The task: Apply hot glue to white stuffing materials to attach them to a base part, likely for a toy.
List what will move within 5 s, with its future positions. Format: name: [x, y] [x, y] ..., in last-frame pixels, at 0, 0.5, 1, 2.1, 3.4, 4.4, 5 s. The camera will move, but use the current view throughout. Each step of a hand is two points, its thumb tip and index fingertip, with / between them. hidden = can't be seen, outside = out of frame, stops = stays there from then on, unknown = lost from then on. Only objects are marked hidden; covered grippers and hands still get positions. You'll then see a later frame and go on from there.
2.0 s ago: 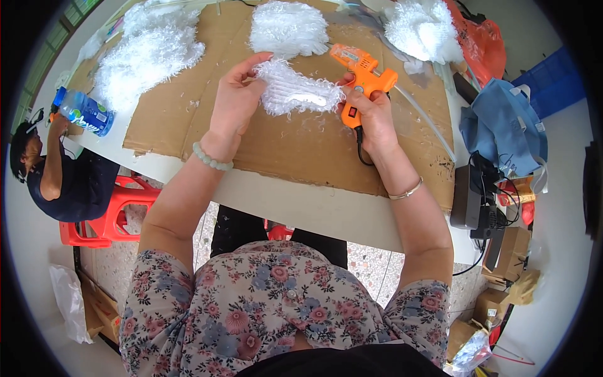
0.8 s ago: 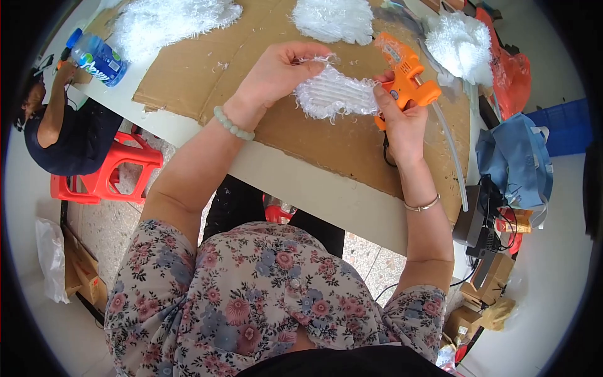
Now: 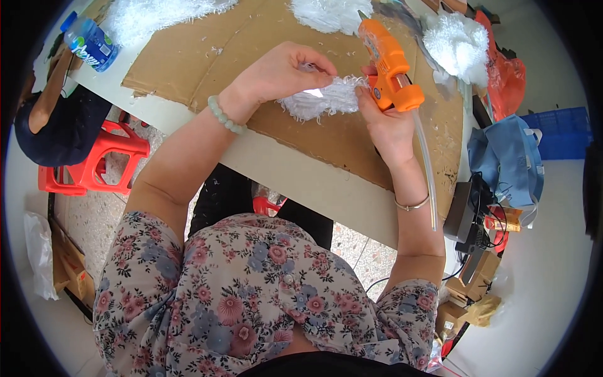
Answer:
orange hot glue gun: [388, 68] [405, 70] [405, 81] [399, 83] [426, 81] [365, 71] [376, 63]
white furry fabric piece: [322, 98] [336, 93] outside hidden hidden hidden hidden
white furry fabric piece: hidden hidden hidden hidden [401, 49] [294, 86] [309, 91]
left hand: [331, 81]/[331, 76] [331, 78]/[340, 64] outside outside [415, 20]/[417, 21] [260, 38]/[259, 29] [275, 96]/[303, 81]
right hand: [358, 91]/[370, 66] [373, 89]/[384, 64] [396, 80]/[391, 72] [385, 84]/[380, 78] [413, 75]/[409, 71] [344, 81]/[341, 70] [351, 83]/[353, 77]

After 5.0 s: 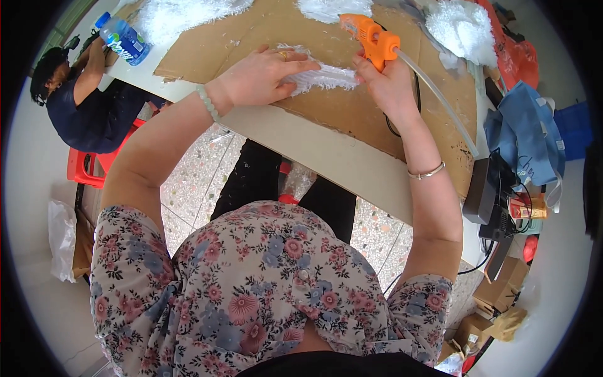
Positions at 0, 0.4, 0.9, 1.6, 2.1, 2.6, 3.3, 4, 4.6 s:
orange hot glue gun: [375, 43] [364, 43] [357, 58] [366, 50] [372, 39] [484, 129] [481, 124] [481, 61] [474, 54]
white furry fabric piece: [318, 74] [322, 77] [314, 68] [310, 67] [319, 70] [291, 56] stops
left hand: [289, 83]/[313, 67] [290, 83]/[316, 73] [279, 86]/[303, 81] [292, 88]/[325, 82] [290, 80]/[321, 72] [413, 59]/[397, 52] [417, 74]/[409, 60] [399, 64]/[410, 60] [398, 70]/[418, 56]
right hand: [355, 63]/[357, 59] [348, 61]/[348, 53] [342, 78]/[345, 74] [350, 66]/[351, 55] [355, 60]/[355, 53] [469, 114]/[471, 105] [468, 113]/[467, 102] [465, 60]/[462, 49] [446, 59]/[452, 43]

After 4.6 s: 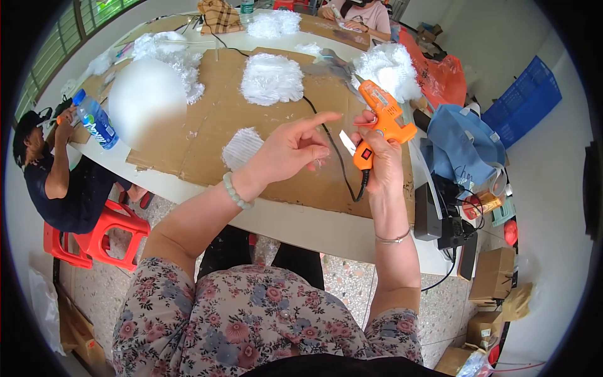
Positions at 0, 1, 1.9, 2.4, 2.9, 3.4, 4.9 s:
orange hot glue gun: [384, 115] [390, 113] [423, 124] [391, 125] [348, 142] [324, 150] [362, 173]
white furry fabric piece: [247, 151] [247, 151] [247, 151] [247, 151] [280, 165] [275, 165] [283, 171]
left hand: [327, 149]/[341, 133] [344, 145]/[352, 135] [247, 171]/[262, 160] [259, 180]/[276, 172] [263, 186]/[276, 176] [265, 189]/[274, 180] [272, 193]/[278, 183]
right hand: [363, 128]/[367, 112] [369, 117]/[375, 107] [407, 118]/[412, 117] [372, 127]/[373, 116] [335, 151]/[327, 138] [314, 163]/[307, 151] [360, 197]/[355, 183]

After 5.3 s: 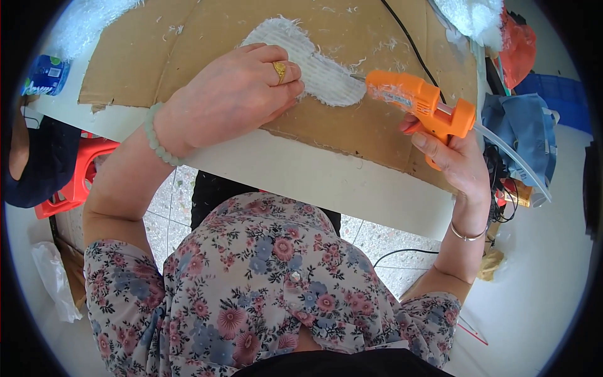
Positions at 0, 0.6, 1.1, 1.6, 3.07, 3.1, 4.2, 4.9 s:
orange hot glue gun: [424, 104] [420, 103] [406, 88] [392, 69] [377, 29] [374, 30] [359, 20] [370, 20]
left hand: [285, 99]/[294, 87] [284, 98]/[295, 88] [284, 98]/[294, 87] [283, 103]/[291, 89] [285, 105]/[278, 98] [285, 105]/[278, 98] [288, 105]/[280, 98] [289, 100]/[280, 93]
right hand: [414, 136]/[409, 115] [412, 133]/[413, 120] [404, 122]/[410, 96] [393, 104]/[405, 82] [376, 64]/[381, 50] [376, 65]/[381, 52] [360, 53]/[366, 42] [374, 59]/[376, 46]

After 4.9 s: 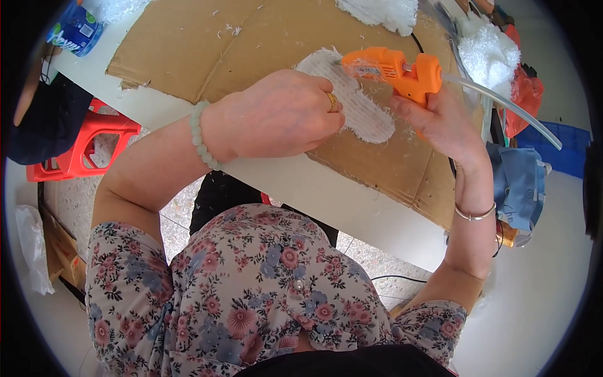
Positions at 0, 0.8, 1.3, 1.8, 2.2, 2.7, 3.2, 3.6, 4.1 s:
orange hot glue gun: [398, 72] [406, 84] [436, 111] [409, 89] [383, 80] [430, 91] [380, 83] [402, 71] [381, 62]
white furry fabric piece: [349, 96] [349, 96] [347, 98] [345, 94] [341, 90] [346, 92] [344, 93] [339, 82] [331, 77]
left hand: [320, 128]/[313, 121] [324, 126]/[325, 117] [325, 126]/[322, 118] [324, 116]/[328, 108] [325, 113]/[326, 106] [328, 113]/[335, 104] [333, 110]/[350, 92] [331, 108]/[340, 90] [321, 101]/[328, 87]
right hand: [394, 106]/[397, 94] [402, 116]/[409, 106] [426, 145]/[430, 128] [385, 114]/[387, 95] [365, 105]/[366, 91] [401, 109]/[406, 88] [366, 106]/[368, 93] [379, 90]/[383, 76] [362, 86]/[364, 71]

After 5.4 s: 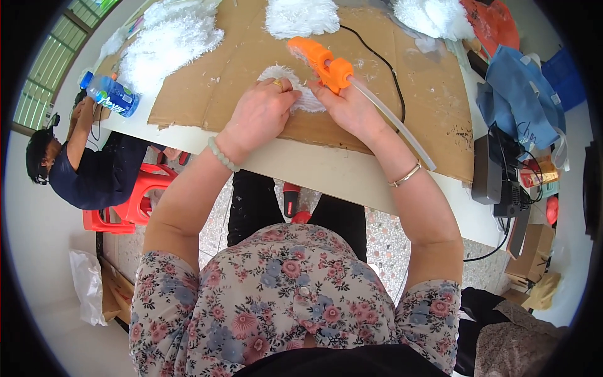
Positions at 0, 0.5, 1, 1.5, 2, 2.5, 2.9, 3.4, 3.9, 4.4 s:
orange hot glue gun: [322, 64] [325, 42] [318, 48] [286, 65] [257, 62] [324, 31] [310, 48] [296, 43] [285, 33] [279, 48]
white furry fabric piece: [298, 90] [292, 90] [296, 86] [277, 83] [264, 85] [306, 87] [295, 89] stops
left hand: [287, 104]/[297, 96] [282, 113]/[293, 99] [293, 114]/[299, 101] [285, 113]/[290, 101] [270, 111]/[278, 98] [304, 118]/[306, 105] [295, 118]/[296, 106] stops
right hand: [318, 88]/[321, 77] [312, 68]/[313, 60] [308, 71]/[311, 65] [290, 87]/[296, 74] [266, 85]/[272, 76] [311, 60]/[308, 42] [308, 68]/[314, 56] [292, 64]/[293, 56] [278, 61]/[278, 52] [280, 68]/[283, 62]

